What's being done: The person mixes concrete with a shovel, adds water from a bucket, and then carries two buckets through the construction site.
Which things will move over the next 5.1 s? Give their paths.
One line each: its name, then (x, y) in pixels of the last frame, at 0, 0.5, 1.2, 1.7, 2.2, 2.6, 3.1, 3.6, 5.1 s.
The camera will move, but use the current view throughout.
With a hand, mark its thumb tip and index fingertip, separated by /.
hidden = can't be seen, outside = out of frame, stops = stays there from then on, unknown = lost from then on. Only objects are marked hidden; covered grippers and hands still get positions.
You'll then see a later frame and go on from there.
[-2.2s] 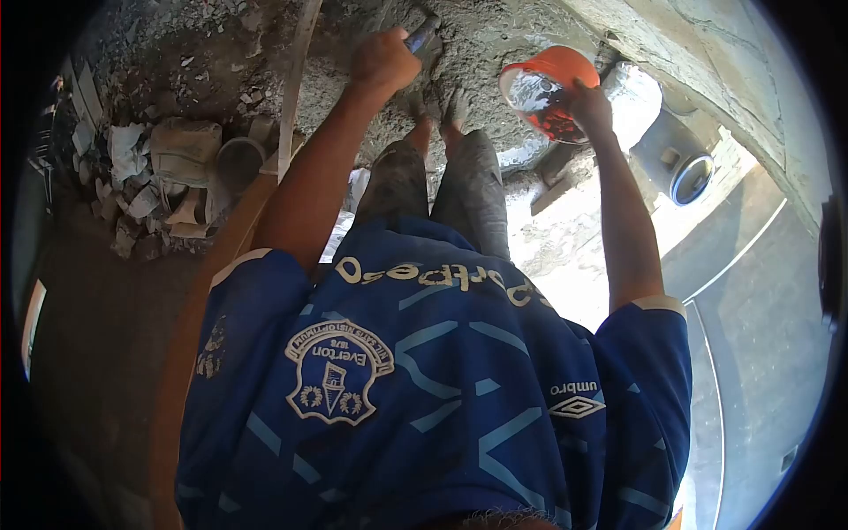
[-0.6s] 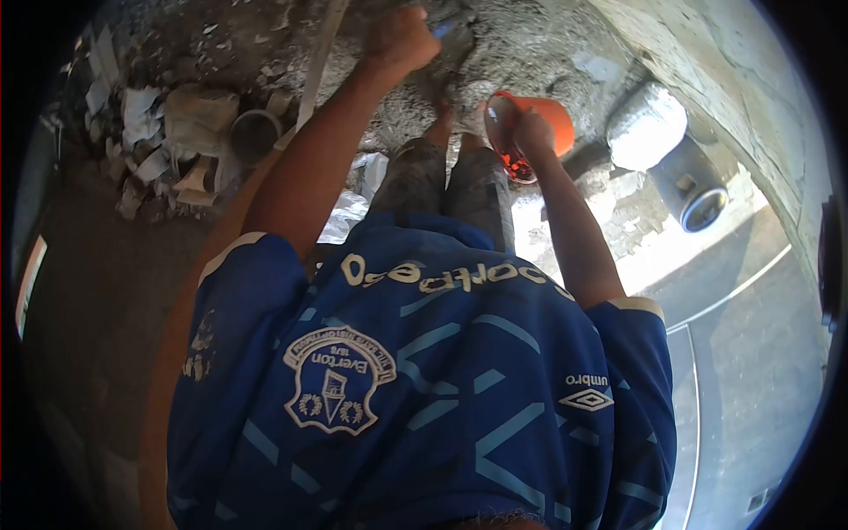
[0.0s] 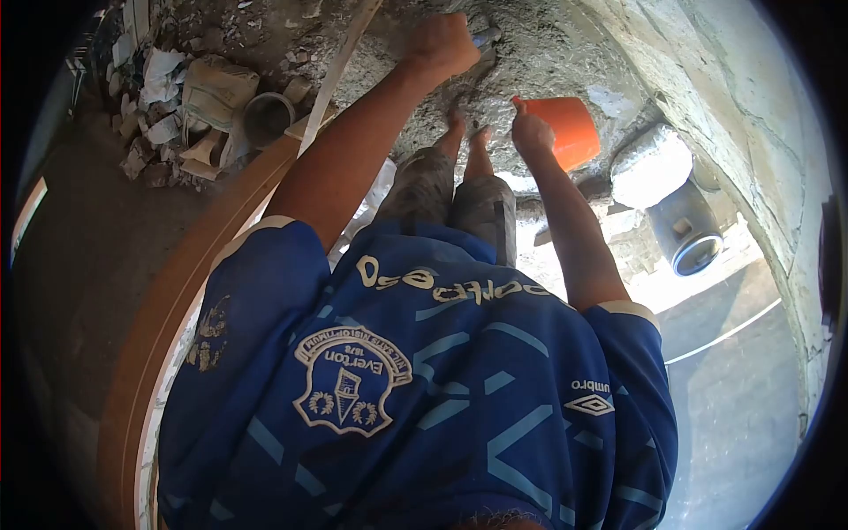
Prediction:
orange bucket: (559, 130) (590, 198) (617, 211) outside (263, 4) (310, 5) (278, 3) (225, 8) hidden
light gray bucket: (268, 118) (268, 118) (268, 118) (268, 118) (268, 118) (268, 122) (264, 116) (228, 123) (188, 162)
shovel with blue handle: (480, 50) (480, 40) (481, 26) (508, 45) stops
left hand: (462, 46)/(453, 26) (465, 45)/(458, 39) (447, 60)/(446, 57) (291, 101)/(292, 93) (242, 135)/(237, 141) (256, 135)/(259, 143) (244, 136)/(239, 141) (207, 144)/(205, 148) (166, 190)/(169, 196)
right hand: (519, 110)/(526, 103) (561, 149)/(563, 149) (637, 251)/(644, 248) outside outside (320, 2)/(325, 0) (289, 1)/(294, 3) (247, 9)/(255, 13) unknown

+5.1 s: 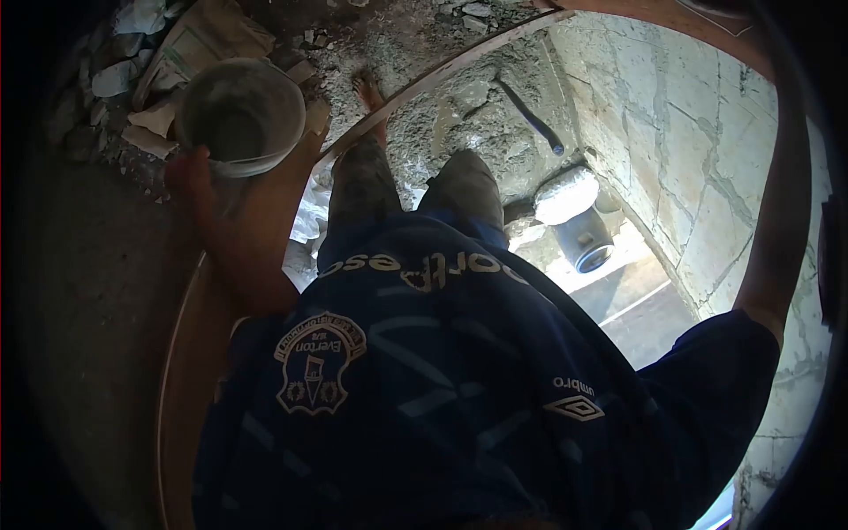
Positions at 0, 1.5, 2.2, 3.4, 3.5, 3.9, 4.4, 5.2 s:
orange bucket: (722, 11) hidden outside hidden hidden hidden hidden hidden
light gray bucket: (240, 118) (225, 125) (221, 113) (114, 163) (123, 130) hidden hidden hidden
left hand: (203, 148)/(194, 160) (210, 160)/(208, 169) (196, 150)/(190, 163) (77, 233)/(81, 243) (71, 184)/(74, 193) unknown

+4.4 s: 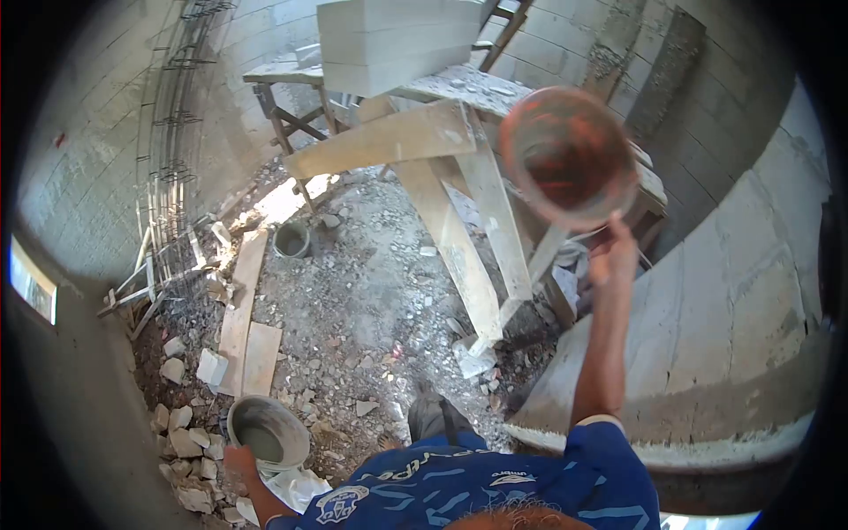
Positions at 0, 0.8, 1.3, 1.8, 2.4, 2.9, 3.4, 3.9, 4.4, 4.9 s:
orange bucket: (568, 158) (579, 97) stops
light gray bucket: (268, 433) (337, 501) (325, 455) (230, 385) (247, 370) (264, 371) (257, 393) (257, 384) (258, 303) (264, 326)
left hand: (242, 447)/(235, 449) (317, 518)/(321, 522) (315, 477)/(314, 482) (223, 401)/(222, 409) (233, 387)/(234, 399) (257, 388)/(263, 400) (252, 407)/(257, 417) (247, 394)/(257, 401) (271, 284)/(276, 296) (284, 304)/(290, 316)
right hand: (615, 208)/(609, 202) (527, 120)/(517, 124) (335, 153)/(336, 148) (263, 114)/(269, 110) (245, 5)/(246, 0) (223, 93)/(224, 91) (258, 150)/(263, 153) (289, 213)/(292, 212) (270, 238)/(275, 235) (275, 252)/(279, 252)

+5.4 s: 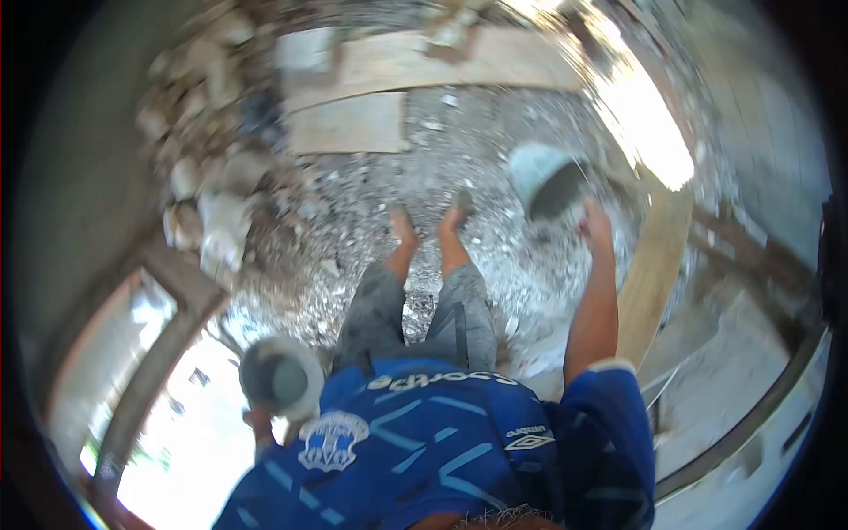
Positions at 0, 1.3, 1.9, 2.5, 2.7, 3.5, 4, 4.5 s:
orange bucket: outside outside outside outside outside outside outside (271, 499)
light gray bucket: (281, 379) (331, 461) (246, 474) (224, 430) (203, 376) (184, 316) (199, 347) (185, 383)
gray-green bucket with wire handle: (546, 179) (261, 99) (210, 418) (217, 417) (198, 361) (220, 357) (234, 355) (198, 387)
left hand: (270, 363)/(263, 362) (350, 477)/(359, 473) (272, 491)/(276, 493) (264, 516)/(277, 515) outside outside outside (280, 526)/(283, 526)
right hand: (587, 192)/(587, 208) (252, 136)/(263, 145) (182, 412)/(196, 399) (199, 428)/(205, 421) (182, 371)/(185, 362) (167, 322)/(170, 302) (187, 351)/(187, 333) (171, 384)/(172, 371)

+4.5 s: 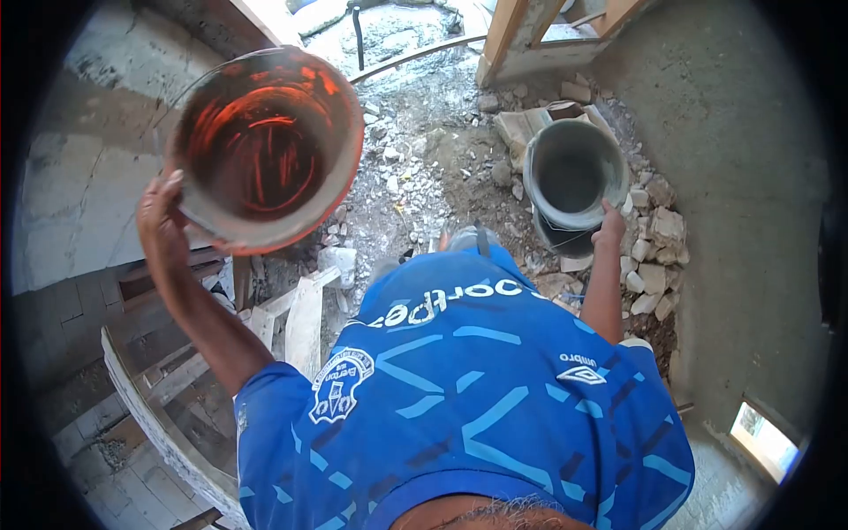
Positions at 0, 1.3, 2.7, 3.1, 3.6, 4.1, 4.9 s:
orange bucket: (265, 151) outside outside outside outside outside outside
light gray bucket: (575, 172) outside outside outside outside outside outside
gray-green bucket with wire handle: (564, 233) outside outside outside outside outside outside
left hand: (172, 173)/(173, 184) outside outside outside outside outside outside
right hand: (605, 191)/(603, 199) outside outside outside outside outside outside

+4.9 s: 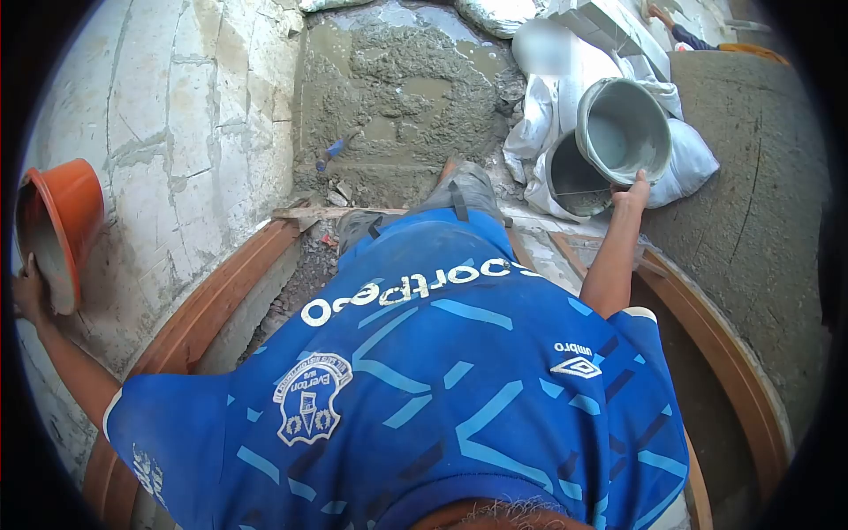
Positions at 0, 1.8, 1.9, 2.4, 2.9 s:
orange bucket: (60, 228) (76, 215) (76, 216) (104, 76) hidden
light gray bucket: (623, 130) (604, 119) (598, 91) outside outside
gray-green bucket with wire handle: (578, 178) (563, 165) (557, 139) outside outside
right hand: (642, 166)/(636, 165) (620, 146)/(615, 154) (616, 115)/(612, 123) outside outside

